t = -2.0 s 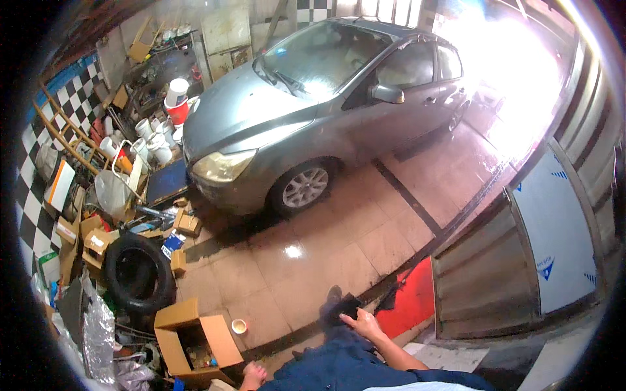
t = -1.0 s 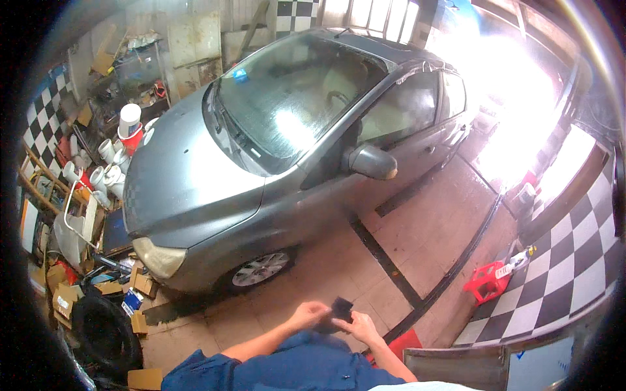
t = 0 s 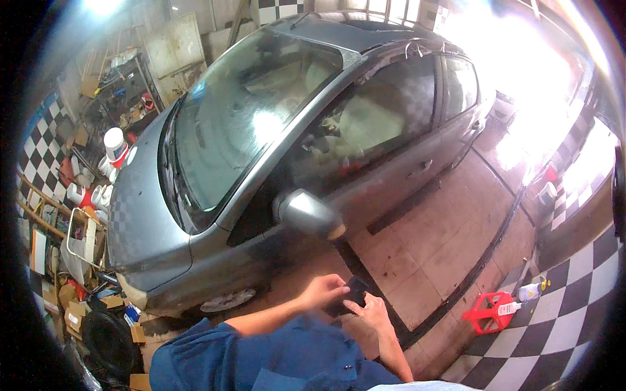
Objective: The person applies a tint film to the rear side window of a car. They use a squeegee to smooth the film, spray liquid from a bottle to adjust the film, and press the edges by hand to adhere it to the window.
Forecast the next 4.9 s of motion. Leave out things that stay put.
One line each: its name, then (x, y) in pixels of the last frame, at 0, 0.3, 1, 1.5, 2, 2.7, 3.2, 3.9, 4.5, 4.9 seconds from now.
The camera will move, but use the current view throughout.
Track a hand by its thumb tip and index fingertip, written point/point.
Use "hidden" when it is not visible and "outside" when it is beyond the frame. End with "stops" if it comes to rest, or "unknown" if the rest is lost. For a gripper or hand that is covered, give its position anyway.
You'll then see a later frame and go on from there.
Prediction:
black handled squeegee: (356, 292) (379, 255) (369, 211) (401, 206) (393, 218) (406, 222) (388, 187) (423, 173) (439, 141) (440, 78)
left hand: (347, 290)/(345, 290) (351, 264)/(349, 267) (357, 215)/(357, 221) (367, 220)/(365, 226) (381, 222)/(378, 223) (398, 221)/(395, 216) (373, 188)/(372, 190) (414, 173)/(414, 178) (425, 140)/(427, 143) (427, 79)/(434, 82)
right hand: (346, 303)/(356, 295) (379, 255)/(381, 254) (365, 220)/(369, 220) (401, 206)/(401, 209) (389, 225)/(391, 225) (404, 230)/(403, 224) (392, 208)/(396, 198) (430, 188)/(430, 180) (448, 137)/(445, 135) (442, 81)/(442, 75)

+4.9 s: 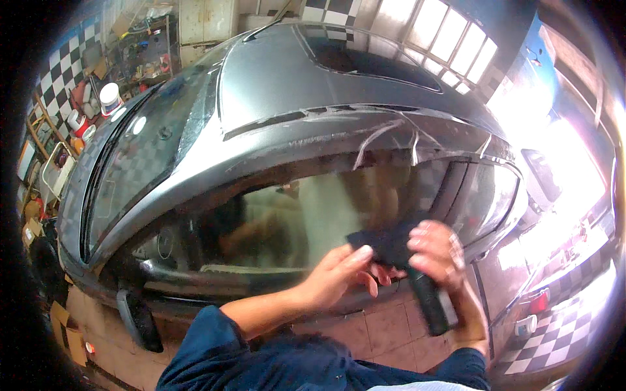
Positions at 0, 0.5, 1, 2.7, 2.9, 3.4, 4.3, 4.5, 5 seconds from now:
black handled squeegee: (409, 262) (385, 45) (387, 55) (379, 43) (381, 52) (400, 44) (371, 38) (366, 44) (375, 53)
left hand: (368, 252)/(388, 261) (205, 189)/(200, 173) (206, 187)/(199, 171) (217, 181)/(212, 168) (216, 181)/(212, 169) (219, 179)/(214, 166) stops
right hand: (413, 267)/(417, 260) (379, 48)/(385, 47) (386, 64)/(387, 58) (376, 55)/(374, 46) (380, 62)/(377, 52) (398, 54)/(396, 42) (362, 45)/(359, 37) (351, 49)/(350, 45) (363, 54)/(360, 52)

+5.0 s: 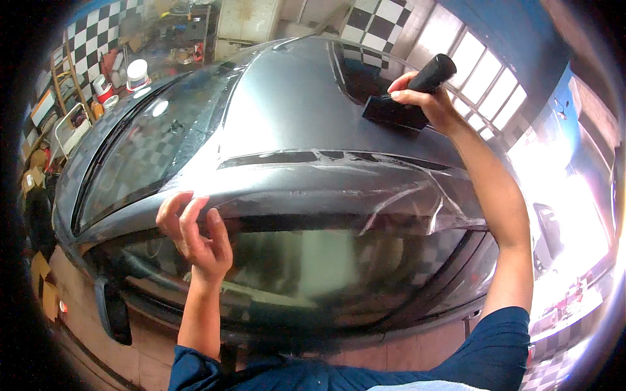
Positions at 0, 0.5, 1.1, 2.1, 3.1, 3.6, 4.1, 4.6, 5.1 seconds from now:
black handled squeegee: (411, 94) (403, 99) (383, 89) (427, 113) (393, 122) (520, 261) (509, 311) (508, 316) (512, 317)
right hand: (398, 93)/(395, 89) (390, 104)/(387, 97) (373, 96)/(372, 87) (417, 120)/(416, 112) (378, 131)/(377, 120) (515, 257)/(524, 246) (512, 311)/(516, 299) (515, 315)/(516, 303) (520, 316)/(521, 304)

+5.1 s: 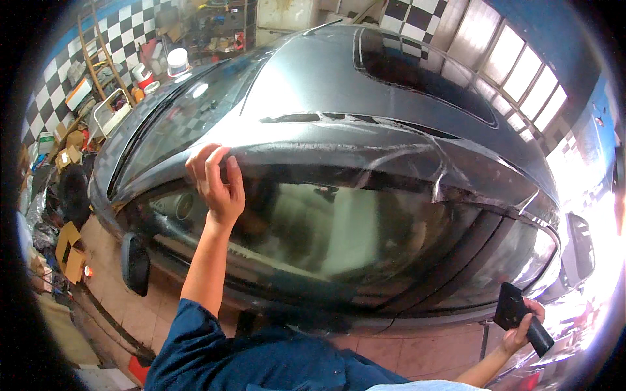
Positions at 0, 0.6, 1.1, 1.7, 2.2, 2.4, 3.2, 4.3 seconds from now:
black handled squeegee: (521, 317) (517, 320) (535, 306) (545, 251) (503, 287) (477, 280) (458, 224) (448, 234)
left hand: (229, 158)/(227, 148) (231, 158)/(228, 148) (232, 157)/(228, 148) (322, 252)/(322, 241) (344, 194)/(354, 187) (348, 192)/(356, 187) (369, 162)/(375, 156) (378, 157)/(392, 155)
right hand: (529, 317)/(532, 303) (525, 319)/(529, 307) (539, 304)/(546, 289) (533, 233)/(553, 224) (505, 283)/(510, 256) (481, 270)/(482, 241) (470, 207)/(461, 176) (454, 218)/(453, 193)

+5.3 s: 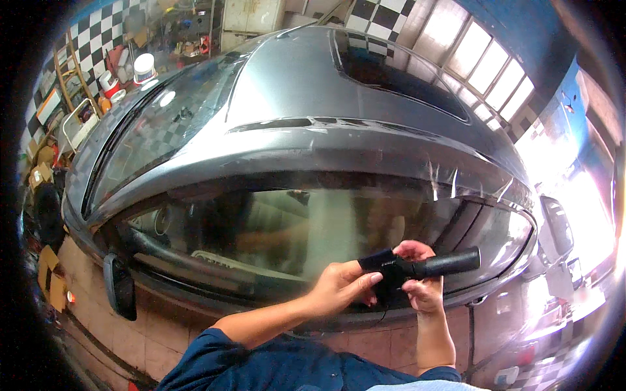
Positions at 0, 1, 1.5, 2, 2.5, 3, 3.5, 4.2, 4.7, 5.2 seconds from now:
black handled squeegee: (411, 270) (312, 51) (307, 90) (395, 73) (403, 60) (413, 67) (377, 62) (485, 291) (412, 327) (411, 335)
left hand: (379, 277)/(383, 278) (333, 266)/(336, 256) (327, 265)/(331, 256) (326, 268)/(329, 258) (328, 267)/(333, 259) (329, 267)/(334, 259) (330, 267)/(334, 259) (333, 269)/(337, 261) (327, 264)/(332, 259) (336, 277)/(342, 270)
right hand: (401, 282)/(409, 248) (302, 74)/(313, 62) (293, 103)/(289, 86) (391, 86)/(386, 73) (396, 77)/(392, 63) (403, 82)/(400, 69) (374, 75)/(368, 62) (466, 296)/(467, 279) (398, 330)/(412, 316) (401, 335)/(414, 323)

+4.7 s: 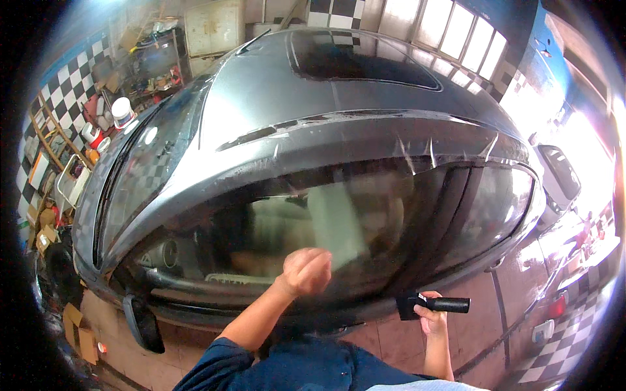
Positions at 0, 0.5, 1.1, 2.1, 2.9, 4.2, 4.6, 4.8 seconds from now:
black handled squeegee: (428, 305) (430, 313) (422, 315) (398, 337) (446, 357) (423, 362) (429, 359) (437, 345)
left hand: (325, 261)/(328, 255) (336, 272)/(339, 264) (365, 312)/(366, 299) (373, 337)/(375, 332) (439, 350)/(430, 356) (408, 347)/(409, 349) (416, 343)/(413, 348) (418, 338)/(419, 338)
right hand: (415, 310)/(426, 294) (419, 314)/(430, 300) (411, 316)/(422, 302) (387, 342)/(397, 330) (440, 359)/(441, 350) (421, 361)/(423, 354) (427, 357)/(430, 348) (437, 342)/(437, 330)

